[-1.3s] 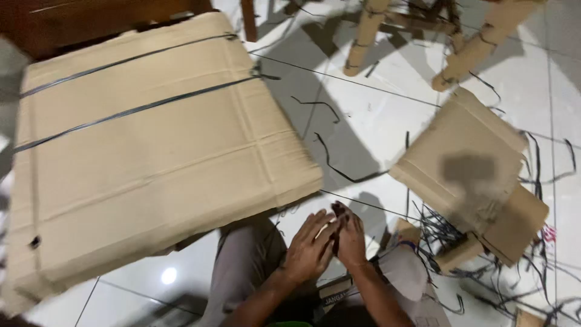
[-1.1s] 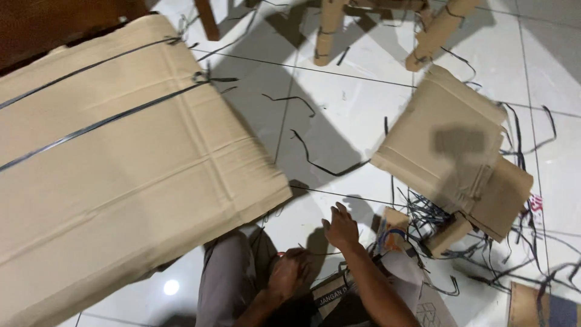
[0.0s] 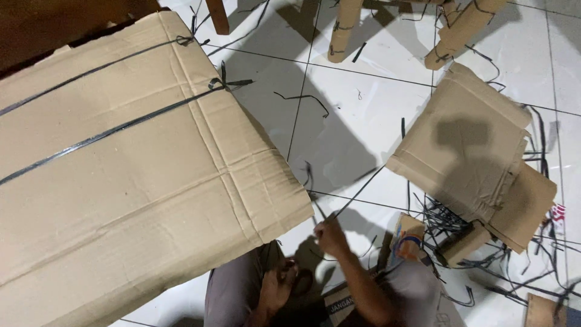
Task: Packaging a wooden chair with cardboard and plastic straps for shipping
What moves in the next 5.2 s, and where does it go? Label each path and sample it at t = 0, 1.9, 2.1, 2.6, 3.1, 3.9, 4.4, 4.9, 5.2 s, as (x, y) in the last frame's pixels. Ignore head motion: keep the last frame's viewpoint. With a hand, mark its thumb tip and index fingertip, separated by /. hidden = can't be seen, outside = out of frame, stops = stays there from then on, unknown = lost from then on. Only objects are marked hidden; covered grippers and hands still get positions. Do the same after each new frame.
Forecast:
black plastic strap: (338, 213) outside (213, 325) (212, 320) outside (166, 299) (155, 282) (142, 296) (121, 317)
red-handled scissors: (290, 266) (283, 288) hidden hidden hidden outside stops
left hand: (296, 267)/(298, 267) (179, 309)/(179, 298) (225, 314)/(211, 292) (242, 320)/(251, 308) outside (142, 271)/(161, 268) (148, 260)/(136, 240) (147, 262)/(143, 248) (127, 290)/(135, 298)
right hand: (320, 233)/(315, 233) (275, 292)/(281, 290) (270, 292)/(268, 272) (236, 300)/(230, 284) (216, 307)/(208, 297) (187, 281)/(179, 281) (156, 274)/(162, 278) (121, 275)/(146, 276) (118, 280)/(144, 274)

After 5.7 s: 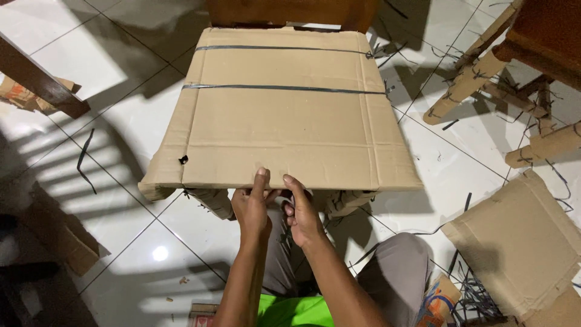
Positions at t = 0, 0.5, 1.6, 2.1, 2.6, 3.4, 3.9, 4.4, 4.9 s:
black plastic strap: (277, 198) (280, 196) (241, 240) (236, 238) (150, 153) (267, 160) (275, 163) (274, 161) (242, 199)
left hand: (266, 165)/(264, 175) (263, 172)/(261, 177) (169, 208)/(176, 207) (148, 179)/(153, 182) (123, 131)/(125, 135) (343, 181)/(346, 179) (343, 193)/(348, 177) (357, 208)/(351, 194) (341, 225)/(342, 208)
right hand: (284, 174)/(283, 183) (299, 174)/(287, 184) (265, 200)/(270, 199) (278, 194)/(281, 197) (273, 198)/(275, 206) (356, 216)/(351, 207) (401, 174)/(396, 166) (373, 203)/(370, 200) (362, 217)/(351, 214)

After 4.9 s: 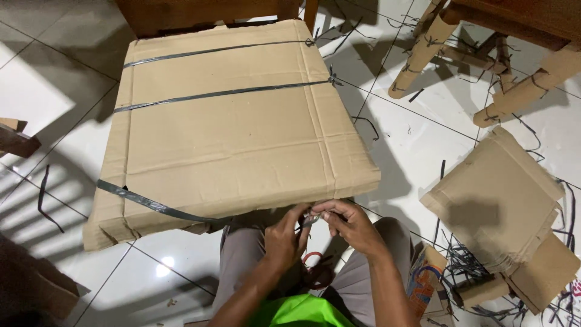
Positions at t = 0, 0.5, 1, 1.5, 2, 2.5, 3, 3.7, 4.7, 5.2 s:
black plastic strap: (195, 218) (181, 223) (169, 221) (167, 221) (172, 224) (196, 180) (197, 160) (207, 152) (215, 153) (214, 153)
left hand: (306, 223)/(304, 206) (293, 212)/(290, 213) (297, 201)/(292, 199) (303, 204)/(298, 197) (306, 219)/(303, 205) (300, 158)/(301, 161) (294, 110)/(301, 138) (311, 104)/(330, 103) (326, 114)/(347, 108) (303, 123)/(307, 131)
right hand: (322, 213)/(312, 211) (338, 197)/(339, 210) (345, 164)/(345, 174) (351, 148)/(350, 156) (362, 139)/(360, 143) (366, 138)/(358, 136) (303, 146)/(299, 143) (309, 135)/(303, 135) (321, 146)/(313, 146) (325, 116)/(315, 124)

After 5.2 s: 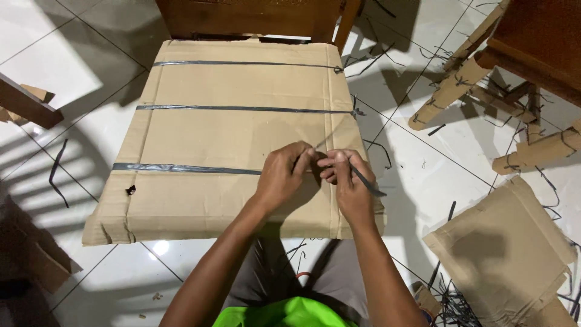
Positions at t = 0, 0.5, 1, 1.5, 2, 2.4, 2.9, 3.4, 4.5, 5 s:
black plastic strap: (222, 171) (225, 169) (227, 170) (227, 170) (228, 171) (229, 171) (232, 164) (234, 162) (243, 158) (241, 160)
left hand: (316, 155)/(319, 163) (343, 170)/(340, 171) (337, 146)/(335, 169) (333, 150)/(330, 169) (341, 163)/(335, 177) (343, 168)/(343, 171) (349, 163)/(351, 153) (338, 166)/(339, 161) (369, 155)/(374, 153) (367, 153)/(368, 144)
right hand: (339, 154)/(328, 158) (337, 147)/(344, 158) (327, 221)/(307, 227) (291, 306)/(288, 293) (362, 186)/(354, 187) (358, 152)/(350, 160) (391, 149)/(378, 155) (396, 151)/(385, 159) (375, 168)/(376, 150) (369, 166)/(370, 162)

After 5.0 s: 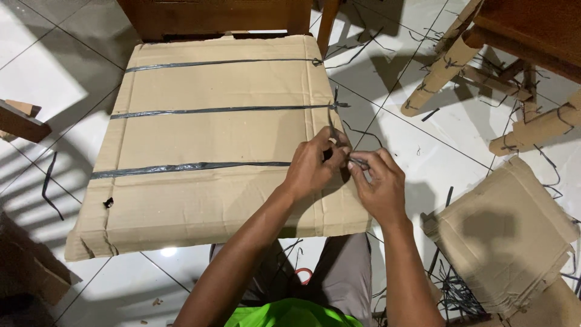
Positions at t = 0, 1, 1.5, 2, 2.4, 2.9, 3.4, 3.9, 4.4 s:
left hand: (346, 149)/(347, 139) (344, 163)/(349, 145) (354, 159)/(355, 163) (344, 152)/(345, 165) (341, 153)/(343, 164) (346, 155)/(342, 167) (350, 160)/(338, 172) (346, 161)/(333, 172) (346, 171)/(330, 184)
right hand: (349, 162)/(350, 157) (359, 160)/(352, 170) (365, 155)/(364, 167) (362, 164)/(361, 173) (369, 169)/(370, 177) (375, 154)/(372, 154) (379, 140)/(368, 147) (387, 139)/(386, 152) (373, 137)/(372, 144)

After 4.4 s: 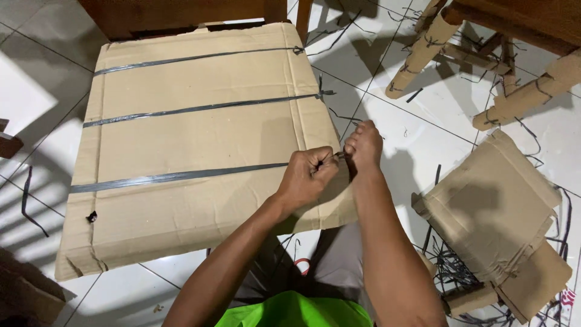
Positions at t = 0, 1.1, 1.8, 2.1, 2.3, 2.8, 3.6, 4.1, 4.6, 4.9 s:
left hand: (336, 162)/(322, 177) (346, 154)/(342, 161) (359, 145)/(345, 165) (354, 146)/(347, 167) (356, 144)/(348, 166) (354, 144)/(347, 165) (345, 158)/(345, 149) (340, 159)/(343, 145) (339, 158)/(336, 157) (337, 161)/(334, 158)
right hand: (360, 124)/(360, 131) (344, 123)/(343, 133) (350, 136)/(344, 135) (366, 148)/(354, 148) (353, 160)/(343, 160) (353, 156)/(348, 156) (352, 155)/(349, 157) (351, 155)/(346, 156) (354, 150)/(354, 149) (352, 153)/(348, 150)

